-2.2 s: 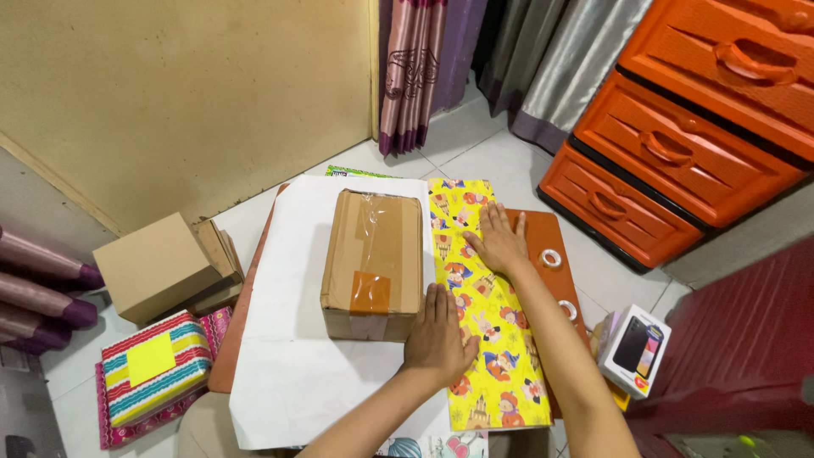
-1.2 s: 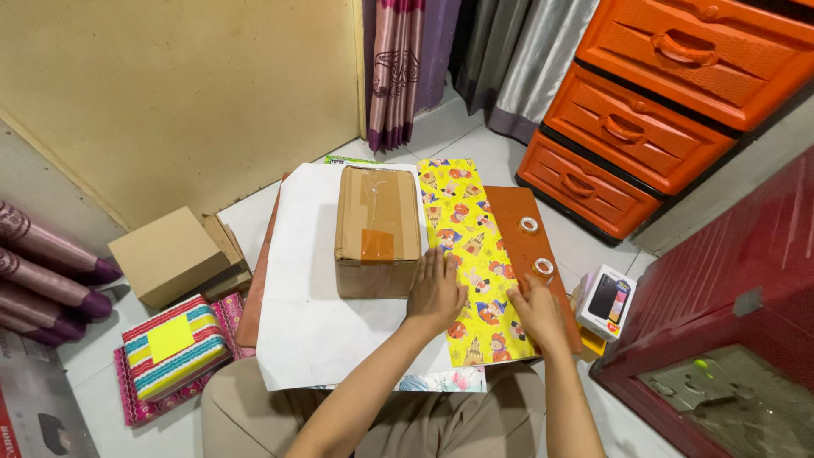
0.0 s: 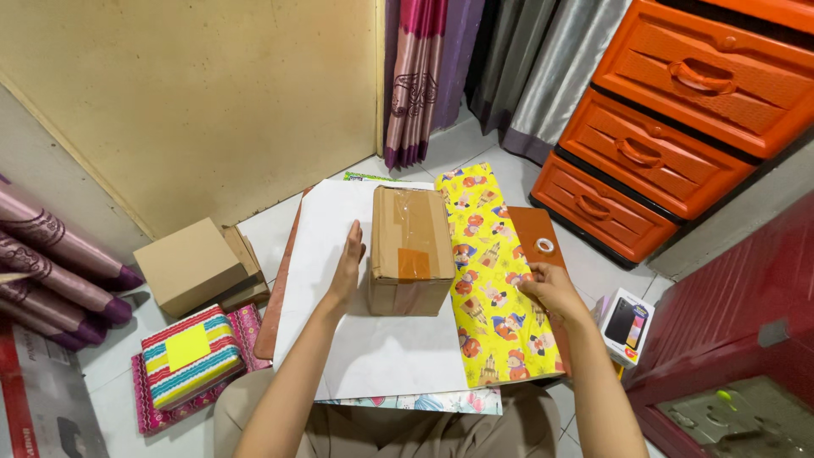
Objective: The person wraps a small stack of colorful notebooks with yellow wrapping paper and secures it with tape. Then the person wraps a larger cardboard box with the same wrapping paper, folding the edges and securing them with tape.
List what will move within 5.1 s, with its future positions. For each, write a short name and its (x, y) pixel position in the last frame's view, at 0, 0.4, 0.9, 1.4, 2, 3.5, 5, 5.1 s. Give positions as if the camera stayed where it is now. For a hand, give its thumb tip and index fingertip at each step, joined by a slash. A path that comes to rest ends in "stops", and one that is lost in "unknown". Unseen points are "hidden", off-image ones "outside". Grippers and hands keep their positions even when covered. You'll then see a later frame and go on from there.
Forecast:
yellow cartoon-print wrapping paper: (483, 280) (471, 269) (458, 291) (443, 238) (451, 266) (447, 258) (453, 274) (453, 274)
left hand: (358, 239)/(357, 221) (408, 243)/(391, 202) (411, 246)/(391, 202) (419, 249)/(435, 236) (440, 248)/(437, 238) (441, 273)/(421, 215) (438, 317)/(438, 312) (410, 311)/(404, 306)
right hand: (518, 283)/(520, 271) (486, 261)/(477, 235) (445, 258)/(434, 230) (430, 264)/(430, 264) (449, 341)/(490, 322) (432, 214)/(423, 189) (422, 218)/(425, 194) (420, 219)/(425, 194)

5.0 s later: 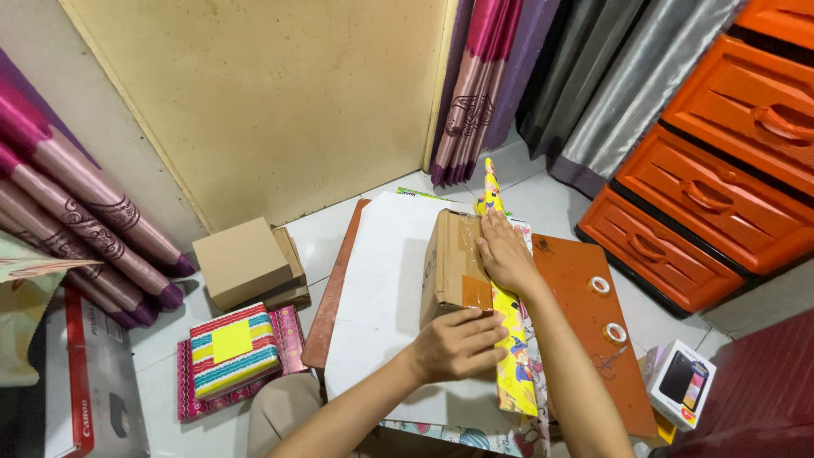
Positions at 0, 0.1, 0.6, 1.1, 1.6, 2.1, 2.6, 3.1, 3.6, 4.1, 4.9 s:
yellow cartoon-print wrapping paper: (506, 303) (506, 303) (504, 305) (503, 305) (526, 310) (531, 311) (537, 302) (549, 279) (498, 246) (465, 262) (459, 287)
left hand: (499, 350)/(500, 344) (470, 339)/(464, 333) (365, 265)/(345, 254) (437, 246)/(437, 238) (445, 238)/(430, 200) (478, 284)/(468, 243) (467, 266)/(455, 228) (458, 271)/(447, 225) (460, 270)/(448, 227) (400, 220)/(450, 230) (431, 256)/(435, 260)
right hand: (480, 241)/(485, 217) (479, 241)/(485, 217) (476, 243)/(484, 217) (476, 243)/(485, 217) (515, 263)/(515, 214) (535, 306)/(544, 269) (543, 421)/(513, 344) (606, 355)/(611, 330) (520, 357)/(520, 311) (451, 364)/(422, 325) (491, 269)/(500, 243)

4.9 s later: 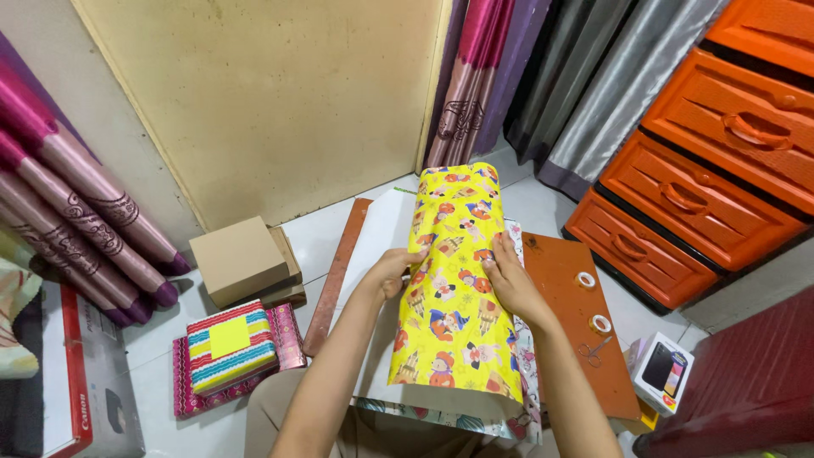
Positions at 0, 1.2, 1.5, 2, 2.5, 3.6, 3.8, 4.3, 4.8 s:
left hand: (428, 250)/(432, 255) (428, 325)/(425, 307) (429, 322)/(425, 306) (430, 323)/(424, 311) (425, 223)/(417, 205) (453, 246)/(432, 212) (452, 247)/(431, 212) (450, 250)/(433, 215) (448, 252)/(436, 215)
right hand: (487, 261)/(495, 236) (471, 247)/(484, 222) (473, 248)/(484, 224) (473, 247)/(484, 221) (472, 248)/(483, 223) (458, 212)/(469, 193) (453, 233)/(453, 205) (445, 221)/(443, 196) (451, 313)/(451, 269)

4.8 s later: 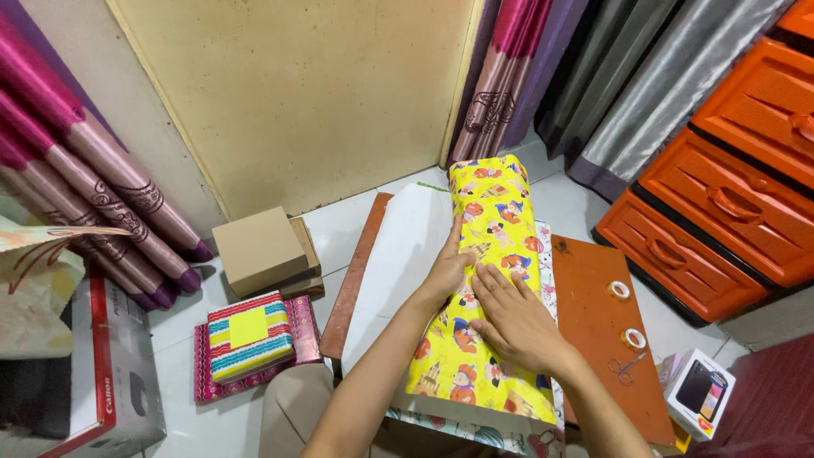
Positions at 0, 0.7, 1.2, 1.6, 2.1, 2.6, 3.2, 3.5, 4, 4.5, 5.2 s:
yellow cartoon-print wrapping paper: (486, 274) (488, 288) (492, 289) (489, 289) (488, 291) (491, 290) (493, 292) (490, 296) (501, 286) (503, 288) (493, 290)
left hand: (472, 257)/(460, 217) (471, 257)/(458, 217) (472, 193)/(489, 191) (476, 161)/(506, 171) (471, 150)/(484, 159) (467, 203)/(453, 183) (473, 269)/(462, 231) (472, 269)/(463, 232) (472, 268)/(465, 232) (470, 267)/(472, 236) (472, 271)/(472, 241)
right hand: (474, 323)/(476, 276) (477, 238)/(482, 208) (471, 251)/(476, 214) (464, 257)/(462, 223) (465, 259)/(463, 227) (465, 260)/(464, 230) (470, 250)/(468, 218) (482, 292)/(475, 250) (470, 375)/(465, 353) (462, 376)/(460, 372) (489, 260)/(498, 240)

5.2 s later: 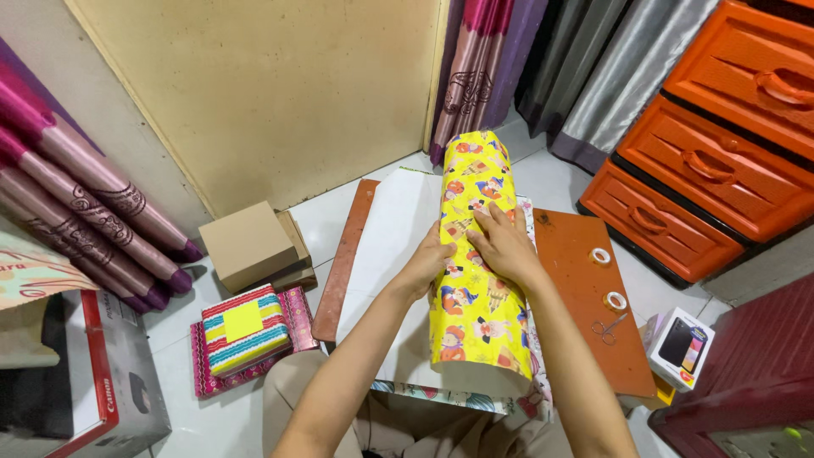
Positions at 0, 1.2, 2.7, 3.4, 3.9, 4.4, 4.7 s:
left hand: (454, 245)/(453, 217) (384, 246)/(366, 236) (441, 219)/(453, 206) (447, 218)/(445, 195) (444, 206)/(443, 181) (454, 156)/(451, 136) (445, 141)/(437, 133)
right hand: (470, 234)/(478, 214) (454, 232)/(463, 197) (449, 252)/(467, 204) (439, 214)/(466, 207) (451, 210)/(457, 207) (455, 208)/(460, 203) (458, 208)/(463, 207)

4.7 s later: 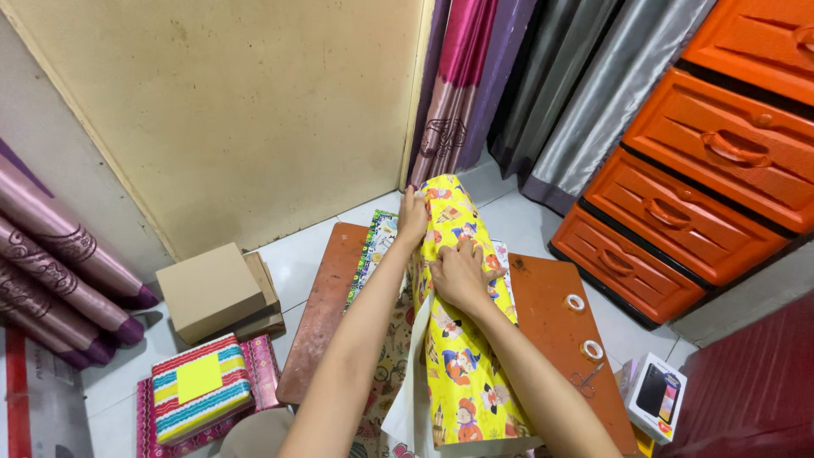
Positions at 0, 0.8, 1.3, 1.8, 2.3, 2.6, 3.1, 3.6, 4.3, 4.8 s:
left hand: (421, 194)/(413, 185) (433, 357)/(428, 317) (451, 442)/(449, 399) (426, 303)/(417, 263) (439, 300)/(429, 255) (440, 296)/(430, 252) (444, 302)/(430, 251) (442, 304)/(429, 252) (474, 289)/(437, 243) (473, 289)/(438, 243)
right hand: (434, 264)/(439, 263) (433, 269)/(440, 268) (431, 267)/(438, 264) (431, 267)/(438, 263) (454, 288)/(453, 258) (447, 302)/(446, 274) (462, 326)/(452, 293) (449, 266)/(445, 239) (485, 236)/(495, 218) (483, 198)/(482, 188)

